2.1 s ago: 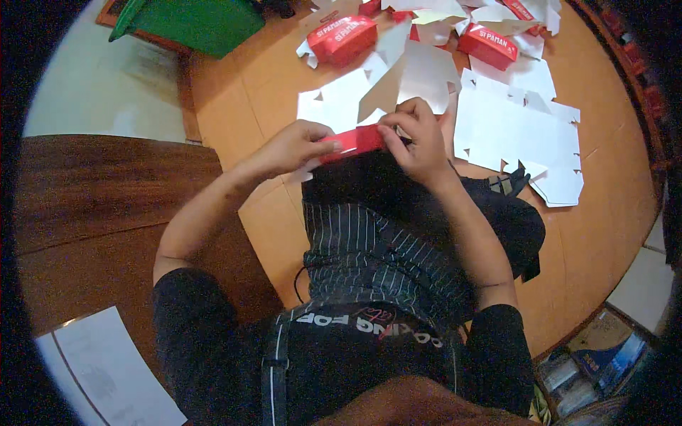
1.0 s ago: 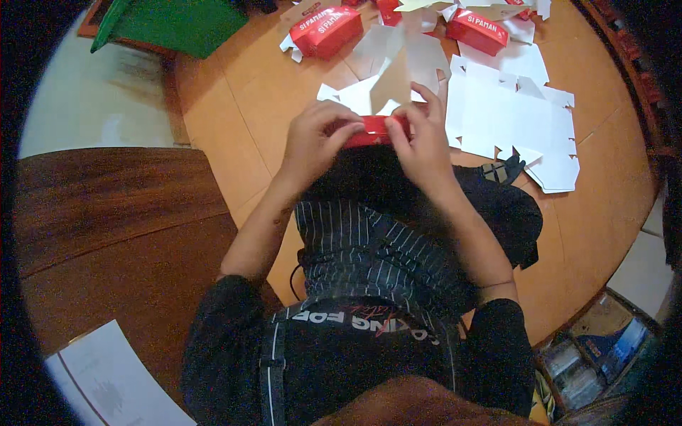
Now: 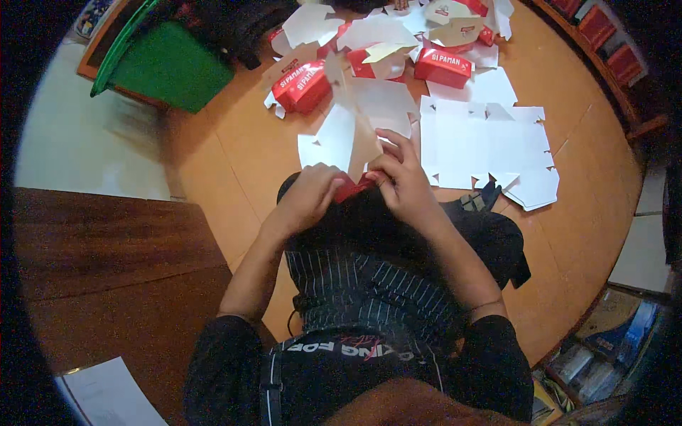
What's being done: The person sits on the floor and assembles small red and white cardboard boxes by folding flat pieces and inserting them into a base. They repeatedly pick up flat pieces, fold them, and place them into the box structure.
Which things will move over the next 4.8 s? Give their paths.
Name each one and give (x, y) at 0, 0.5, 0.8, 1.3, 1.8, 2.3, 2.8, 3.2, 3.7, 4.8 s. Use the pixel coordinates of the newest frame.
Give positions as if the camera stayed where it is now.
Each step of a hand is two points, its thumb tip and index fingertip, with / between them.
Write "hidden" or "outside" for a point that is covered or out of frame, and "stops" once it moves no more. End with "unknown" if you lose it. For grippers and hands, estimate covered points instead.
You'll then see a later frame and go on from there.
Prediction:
red and white cardboard box: (343, 158) (338, 134) (348, 122) (310, 159) (324, 158) (325, 160) (341, 153) (348, 159) (360, 157) (363, 162)
left hand: (339, 182)/(340, 177) (347, 168)/(341, 168) (390, 143)/(379, 106) (314, 198)/(310, 197) (327, 183)/(321, 186) (333, 185)/(336, 182) (309, 161)/(307, 139) (328, 160)/(322, 154) (347, 176)/(340, 170) (276, 152)/(278, 139)
right hand: (371, 176)/(372, 171) (388, 162)/(404, 121) (366, 182)/(392, 135) (366, 166)/(358, 146) (362, 171)/(365, 165) (356, 182)/(358, 176) (366, 165)/(368, 164) (370, 166)/(374, 165) (368, 171)/(372, 169) (396, 153)/(393, 145)

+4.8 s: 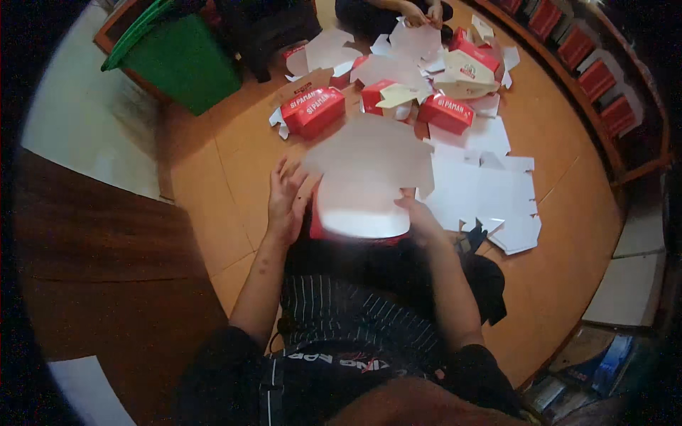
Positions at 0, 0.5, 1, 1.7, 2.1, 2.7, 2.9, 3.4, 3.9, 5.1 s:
red and white cardboard box: (480, 192) (480, 192) (488, 186) (357, 185) (368, 209) (371, 202) (373, 208) (359, 202) (350, 210) (359, 207)
left hand: (287, 178)/(287, 164) (280, 188)/(292, 177) (290, 190)/(298, 184) (299, 180)/(300, 171) (318, 212)/(317, 206) (343, 224)/(340, 215) (337, 224)/(331, 220) (325, 204)/(315, 211) (340, 227)/(330, 226) (335, 226)/(328, 226)
right hand: (395, 193)/(391, 184) (414, 175)/(432, 157) (441, 183)/(447, 190) (361, 218)/(356, 204) (365, 215)/(367, 214) (365, 224)/(364, 219) (374, 211)/(373, 206) (379, 186)/(378, 174) (359, 209)/(359, 206) (363, 213)/(363, 208)

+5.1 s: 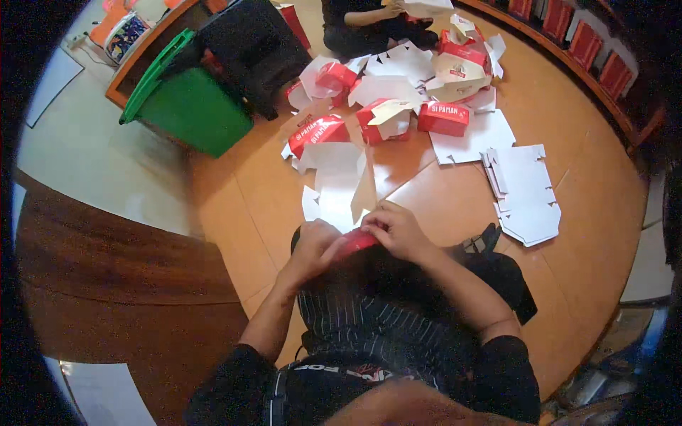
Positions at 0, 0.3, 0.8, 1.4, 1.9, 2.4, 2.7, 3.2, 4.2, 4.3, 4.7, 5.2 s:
red and white cardboard box: (346, 218) (337, 203) (348, 193) (320, 218) (322, 212) (321, 208) (322, 210) (323, 210) (344, 200) (346, 202) stops
left hand: (344, 243)/(339, 244) (337, 221)/(335, 222) (389, 263)/(386, 190) (324, 244)/(325, 243) (322, 221)/(318, 233) (339, 222)/(334, 224) (338, 228)/(336, 229) (340, 225)/(337, 227) (314, 201)/(314, 197) (315, 207)/(316, 205) (342, 214)/(336, 214) (355, 222)/(356, 214)
right hand: (368, 228)/(367, 223) (366, 224)/(365, 200) (389, 201)/(392, 169) (367, 218)/(355, 200) (374, 201)/(378, 197) (366, 216)/(368, 210) (362, 228)/(362, 222) (360, 226)/(359, 219) (380, 206)/(384, 206) (379, 207)/(383, 208) (372, 220)/(378, 217) (375, 219)/(379, 217)

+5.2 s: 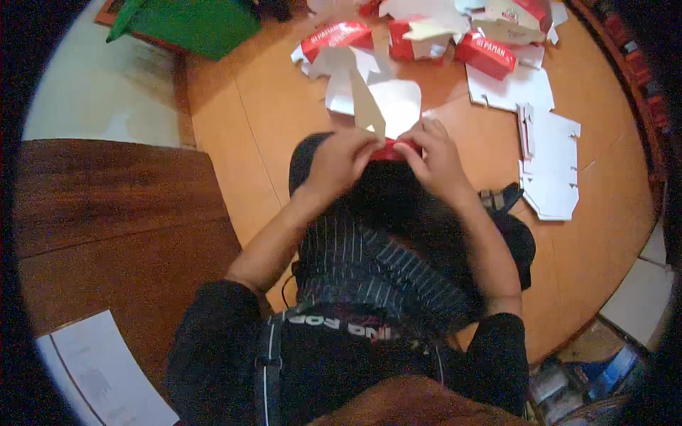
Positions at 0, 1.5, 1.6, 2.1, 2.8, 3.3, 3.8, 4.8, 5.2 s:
red and white cardboard box: (384, 122) outside outside outside stops
red and white cardboard box: (550, 162) (550, 162) (550, 162) (550, 162) (558, 138) (394, 129) (383, 149) (373, 138) (371, 147)
left hand: (374, 144)/(376, 134) (296, 110)/(303, 99) (303, 112)/(308, 101) (302, 149)/(320, 102) (401, 105)/(391, 53) (352, 119)/(352, 116) (364, 141)/(357, 134) (355, 138)/(346, 145) (368, 157)/(363, 157)
right hand: (400, 145)/(404, 143) (459, 36)/(414, 30) (450, 27)/(421, 25) (531, 150)/(543, 141) (544, 122)/(544, 119) (425, 122)/(426, 124) (406, 145)/(409, 152) (419, 128)/(425, 111) (390, 150)/(390, 145)

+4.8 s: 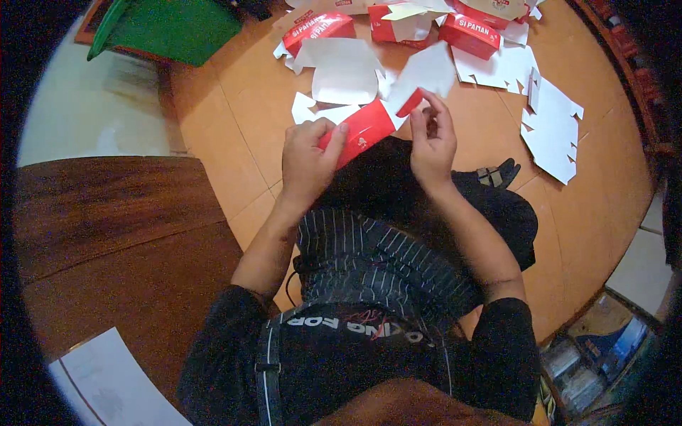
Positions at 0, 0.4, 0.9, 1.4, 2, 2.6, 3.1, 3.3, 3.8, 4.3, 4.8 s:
red and white cardboard box: (362, 126) (361, 136) (375, 103) (373, 106) (333, 112) (349, 113) (372, 122) (369, 118) (371, 120) (372, 102) (382, 137)
left hand: (344, 128)/(335, 136) (359, 146)/(353, 147) (365, 110)/(373, 91) (354, 173)/(357, 138) (338, 155)/(338, 143) (355, 128)/(349, 128) (332, 114)/(334, 101) (344, 110)/(346, 100) (364, 133)/(360, 127) (372, 122)/(343, 93) (353, 120)/(358, 107)
right hand: (410, 111)/(414, 93) (381, 136)/(381, 131) (364, 162)/(421, 110) (415, 95)/(404, 102) (383, 131)/(378, 123) (384, 130)/(388, 125) (390, 126)/(391, 123) (394, 125)/(396, 125) (391, 134)/(397, 134) (383, 141)/(388, 134) (424, 123)/(414, 107)

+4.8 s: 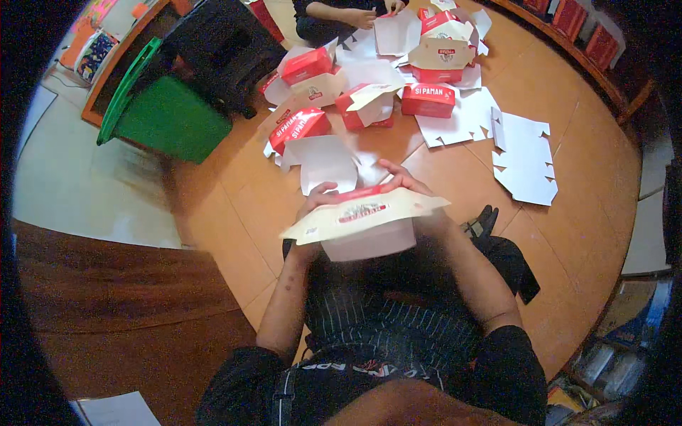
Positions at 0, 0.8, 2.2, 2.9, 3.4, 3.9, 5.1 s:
red and white cardboard box: (365, 218) (293, 100) stops
red and white cardboard box: (523, 158) (523, 158) (525, 184) (525, 183) (504, 133) (390, 200) (402, 224)
left hand: (334, 212)/(337, 200) (319, 168)/(315, 159) (348, 194)/(350, 190) (349, 195)/(351, 191) (385, 199)/(386, 172) (389, 200)/(390, 203) (408, 217)/(412, 222)
right hand: (391, 203)/(382, 190) (442, 145)/(444, 139) (506, 179)/(509, 179) (509, 176)/(510, 176) (514, 177)/(510, 172) (455, 183)/(457, 171) (416, 213)/(421, 209)

